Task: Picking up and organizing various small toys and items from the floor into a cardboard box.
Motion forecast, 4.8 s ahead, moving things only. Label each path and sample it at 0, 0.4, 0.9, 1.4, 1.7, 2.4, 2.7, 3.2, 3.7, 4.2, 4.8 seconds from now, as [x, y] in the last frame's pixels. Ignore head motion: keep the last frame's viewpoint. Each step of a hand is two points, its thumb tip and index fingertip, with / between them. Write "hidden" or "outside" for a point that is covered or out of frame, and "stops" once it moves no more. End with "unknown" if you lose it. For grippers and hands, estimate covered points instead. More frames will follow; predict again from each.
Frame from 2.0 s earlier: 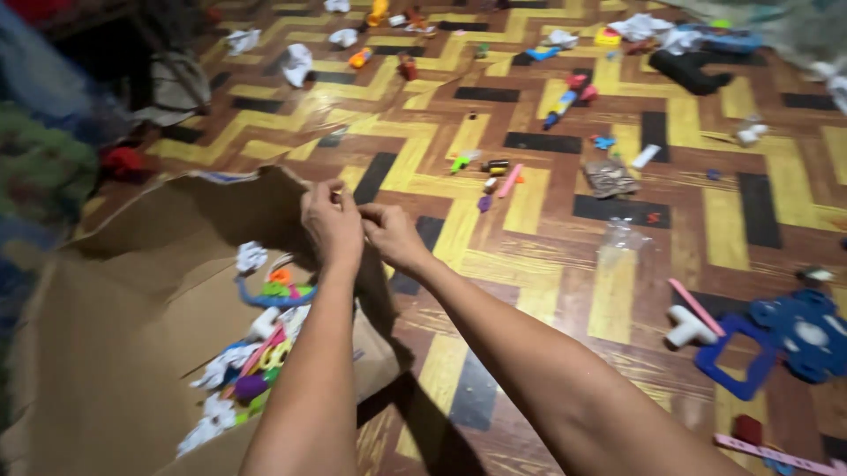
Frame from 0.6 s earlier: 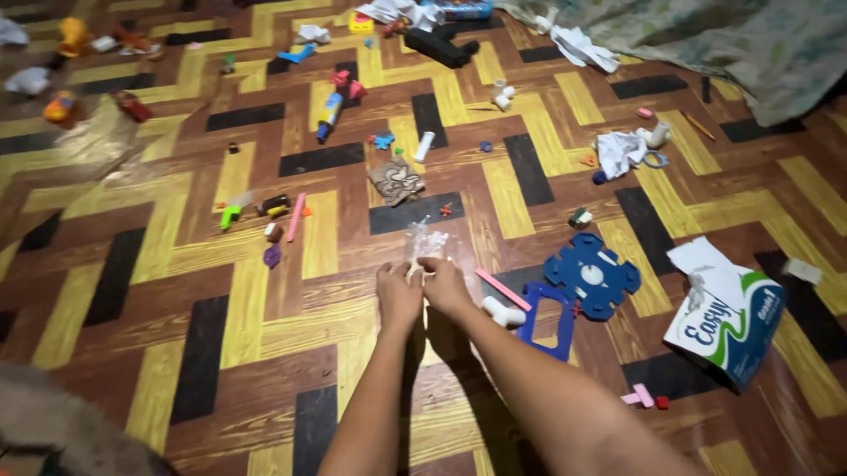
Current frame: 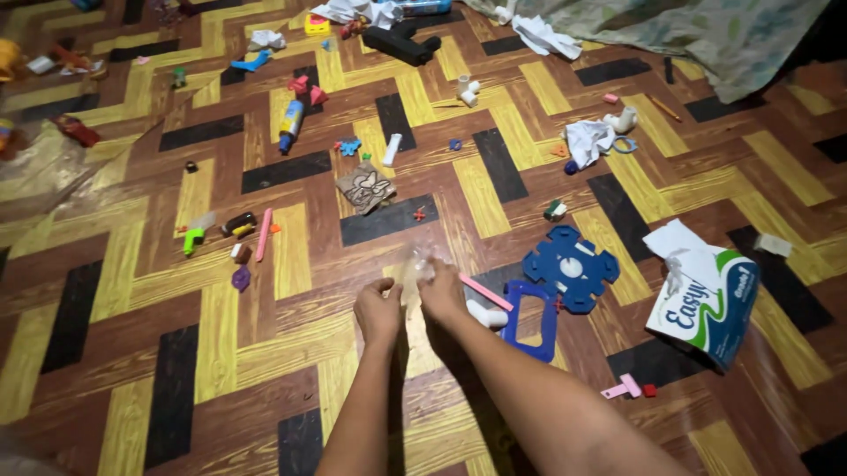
clear plastic wrapper: [420, 264] [399, 297] [323, 292] hidden hidden hidden hidden hidden hidden outside outside
white T-shaped pipe fitting: [486, 316] [486, 316] [486, 316] [486, 316] [486, 316] [486, 316] [486, 316] [486, 316] [486, 316] [486, 316] [461, 330]
left hand: [395, 286]/[389, 283] [393, 290]/[398, 284] [310, 295]/[315, 281] [155, 321]/[199, 303] [142, 327]/[163, 335] outside outside outside outside [78, 395]/[99, 408] [447, 332]/[451, 314]
right hand: [421, 281]/[431, 258] [393, 275]/[418, 254] [316, 306]/[311, 296] [178, 393]/[174, 382] [137, 431]/[123, 411] outside outside outside outside [113, 446]/[107, 418] [444, 311]/[457, 304]

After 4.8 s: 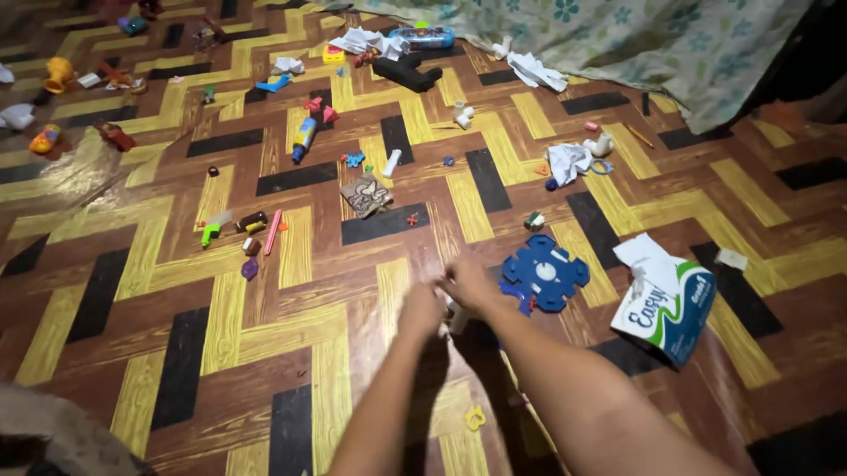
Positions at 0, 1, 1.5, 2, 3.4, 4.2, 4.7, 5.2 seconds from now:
white T-shaped pipe fitting: [454, 315] [411, 280] [328, 286] [203, 322] outside outside outside outside
left hand: [439, 299]/[444, 286] [411, 297]/[404, 291] [322, 310]/[308, 298] [190, 356]/[169, 349] outside outside [75, 405]/[56, 372] [285, 327]/[277, 288]
right hand: [438, 283]/[449, 279] [418, 294]/[418, 282] [329, 305]/[328, 292] [196, 354]/[201, 334] outside outside [99, 382]/[77, 375] [294, 298]/[282, 300]

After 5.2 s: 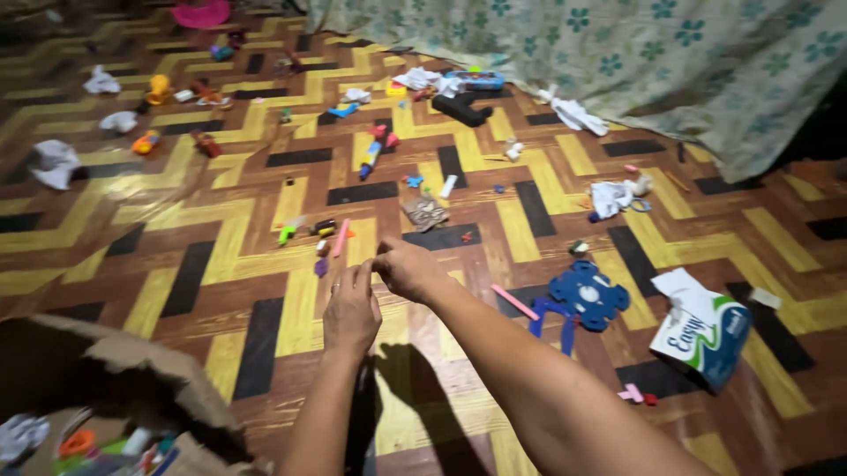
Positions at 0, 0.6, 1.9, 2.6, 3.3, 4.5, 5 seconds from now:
pink plastic stick: [515, 303] hidden [513, 297] [466, 269] [339, 257] [77, 350] outside
left hand: [370, 294]/[369, 259] [466, 286]/[471, 264] [518, 322]/[517, 302] [479, 284]/[466, 279] [358, 279]/[352, 276] [113, 361]/[107, 357] [19, 429]/[23, 424]
right hand: [379, 271]/[369, 271] [475, 277]/[468, 272] [530, 315]/[531, 310] [483, 292]/[486, 289] [361, 289]/[366, 284] [113, 376]/[126, 367] [23, 444]/[44, 432]

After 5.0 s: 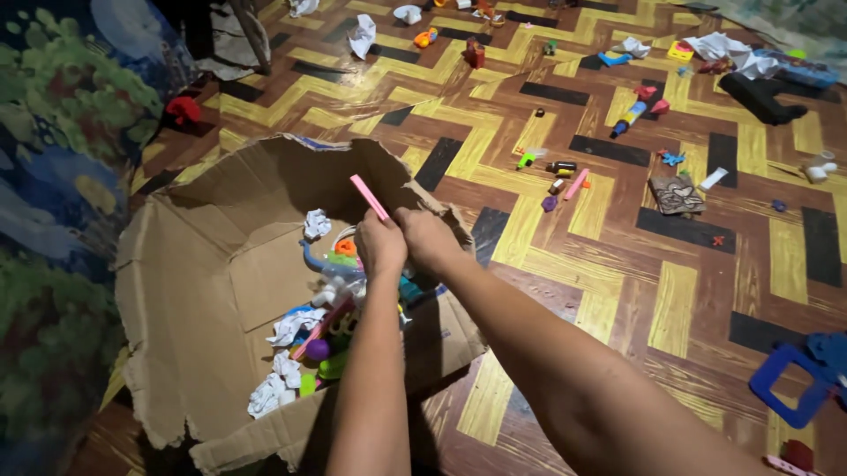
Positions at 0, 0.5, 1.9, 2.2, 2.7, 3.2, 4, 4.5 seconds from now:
pink plastic stick: [371, 200] [347, 207] hidden [383, 273] stops
small yellow plastic piece: [736, 440] [736, 440] [736, 440] hidden hidden hidden [709, 377] [630, 317]
left hand: [386, 216]/[384, 215] [365, 224]/[366, 225] [591, 225]/[595, 219] [657, 264]/[669, 259] [763, 374]/[775, 373] [756, 454]/[764, 445] [732, 381]/[727, 376] [665, 279]/[643, 274]
right hand: [393, 225]/[399, 225] [372, 230]/[376, 232] [585, 238]/[586, 232] [655, 277]/[654, 270] [768, 383]/[765, 380] [751, 452]/[753, 450] [724, 382]/[728, 379] [649, 278]/[655, 275]

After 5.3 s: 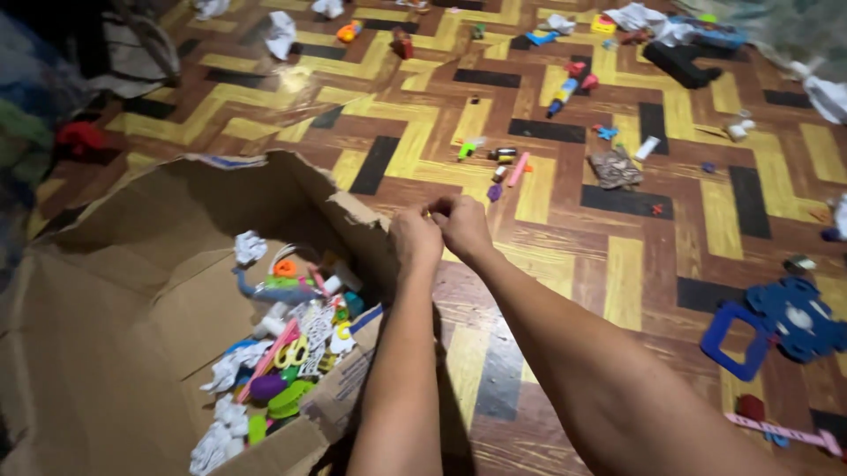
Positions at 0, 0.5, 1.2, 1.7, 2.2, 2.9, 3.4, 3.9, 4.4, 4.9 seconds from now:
small yellow plastic piece: [429, 214] [389, 260] [337, 320] stops
small purple plastic piece: [494, 192] [494, 192] [494, 192] [494, 192] [494, 192] [494, 192] [494, 192] [494, 192] [494, 192] [477, 192]
left hand: [431, 215]/[431, 204] [308, 214]/[307, 204] [221, 269]/[176, 250] [273, 202]/[280, 207] [460, 191]/[459, 194] [517, 221]/[507, 204] [500, 224]/[487, 201] [497, 177]/[491, 172] [489, 188]/[483, 182] [485, 186]/[472, 179]
right hand: [436, 215]/[434, 209] [312, 215]/[314, 206] [216, 293]/[215, 249] [293, 224]/[289, 213] [462, 203]/[467, 199] [525, 230]/[526, 223] [499, 225]/[498, 210] [502, 185]/[498, 185] [507, 178]/[498, 174] [484, 181]/[485, 180]

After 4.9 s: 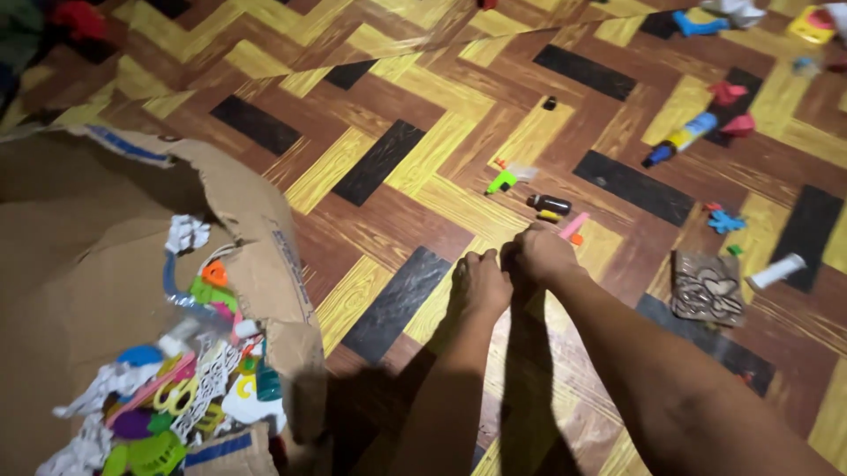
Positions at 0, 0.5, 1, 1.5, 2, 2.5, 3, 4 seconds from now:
small purple plastic piece: [499, 260] [478, 254] [353, 206] [155, 280] [73, 351] [48, 366] [63, 376] [90, 396]
left hand: [507, 274]/[494, 252] [481, 260]/[475, 252] [351, 216]/[345, 200] [131, 284]/[135, 279] [38, 362]/[53, 345] outside/[16, 359] [49, 324]/[47, 306] [389, 216]/[374, 173]
right hand: [514, 255]/[518, 251] [484, 253]/[492, 249] [352, 212]/[359, 204] [135, 266]/[135, 262] [40, 353]/[43, 353] [17, 368]/[25, 358] [28, 327]/[17, 317] [386, 185]/[389, 175]

